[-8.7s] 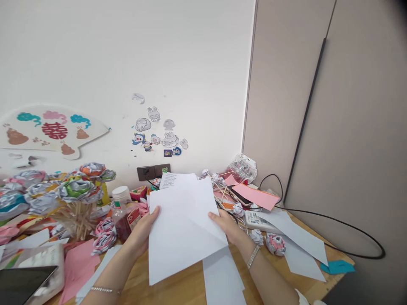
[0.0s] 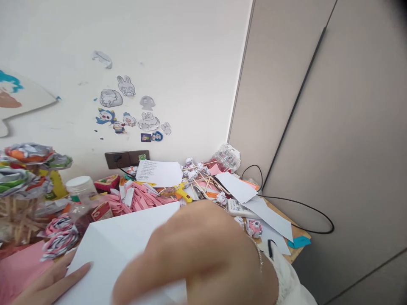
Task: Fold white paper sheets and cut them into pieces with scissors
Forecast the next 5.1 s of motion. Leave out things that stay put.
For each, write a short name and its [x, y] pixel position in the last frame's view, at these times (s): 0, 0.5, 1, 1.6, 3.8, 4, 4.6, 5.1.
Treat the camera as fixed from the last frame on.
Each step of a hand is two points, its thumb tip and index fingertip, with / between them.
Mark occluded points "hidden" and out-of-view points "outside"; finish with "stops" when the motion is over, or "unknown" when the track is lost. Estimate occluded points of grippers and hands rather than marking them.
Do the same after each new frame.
white paper sheets: hidden [133, 245] [137, 260] [142, 269] hidden [133, 260] [127, 247] [157, 235]

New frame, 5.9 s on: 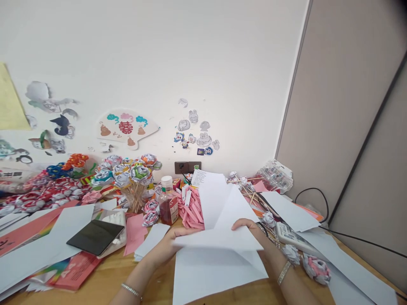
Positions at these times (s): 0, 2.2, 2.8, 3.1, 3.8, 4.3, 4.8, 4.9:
white paper sheets: [216, 258] [208, 258] [213, 256] [213, 255] [219, 259] stops
left hand: [195, 239]/[199, 235] [207, 230]/[214, 233] [211, 236]/[210, 234] [213, 235]/[208, 232] [217, 240]/[210, 236] stops
right hand: [236, 230]/[234, 229] [211, 248]/[223, 219] [225, 225]/[223, 222] [225, 226]/[219, 220] [232, 224]/[226, 216] [233, 224]/[228, 212] [233, 224]/[228, 217] [233, 224]/[228, 216]

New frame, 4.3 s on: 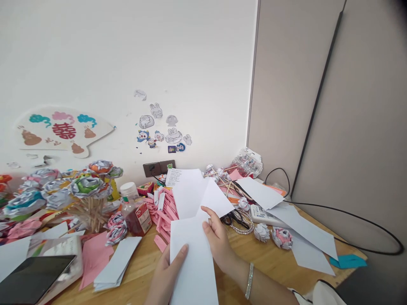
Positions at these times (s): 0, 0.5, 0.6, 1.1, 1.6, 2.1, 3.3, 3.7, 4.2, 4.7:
white paper sheets: [193, 263] [193, 263] [193, 263] [193, 263] [197, 269] [192, 270] [202, 254] [207, 248] [209, 237] [205, 238]
left hand: [190, 242]/[186, 238] [190, 242]/[187, 239] [190, 242]/[187, 239] [191, 243]/[186, 240] [187, 242]/[195, 242] [176, 238]/[186, 244] [188, 248]/[181, 257] [198, 262]/[188, 265] [196, 259]/[186, 266] unknown
right hand: [205, 221]/[201, 210] [206, 221]/[201, 214] [206, 221]/[201, 213] [205, 221]/[199, 228] [203, 222]/[202, 230] [196, 229]/[193, 236] [207, 214]/[204, 217] [219, 205]/[216, 209] [224, 200]/[220, 203] [224, 201]/[218, 200]

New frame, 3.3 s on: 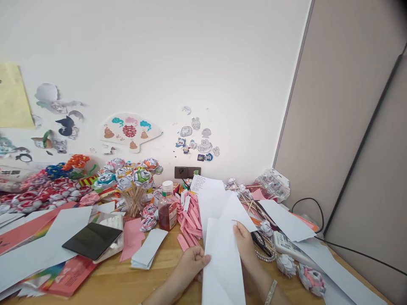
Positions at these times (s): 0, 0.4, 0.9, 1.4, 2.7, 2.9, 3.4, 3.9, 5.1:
white paper sheets: [223, 263] [229, 259] [230, 249] [227, 248] [205, 230] [206, 230] [200, 223] [192, 215] [178, 176]
black scissors: [258, 239] [258, 239] [258, 239] [258, 239] [258, 239] [258, 239] [258, 239] hidden [233, 222]
left hand: [212, 252]/[202, 260] [221, 269]/[209, 269] [217, 266]/[205, 270] unknown
right hand: [232, 225]/[227, 227] [244, 220]/[240, 223] [249, 216]/[244, 218] [249, 217]/[242, 214] [222, 219]/[218, 210] [225, 219]/[221, 212] [256, 227]/[252, 223] [251, 241]/[249, 231] [221, 248]/[220, 227]

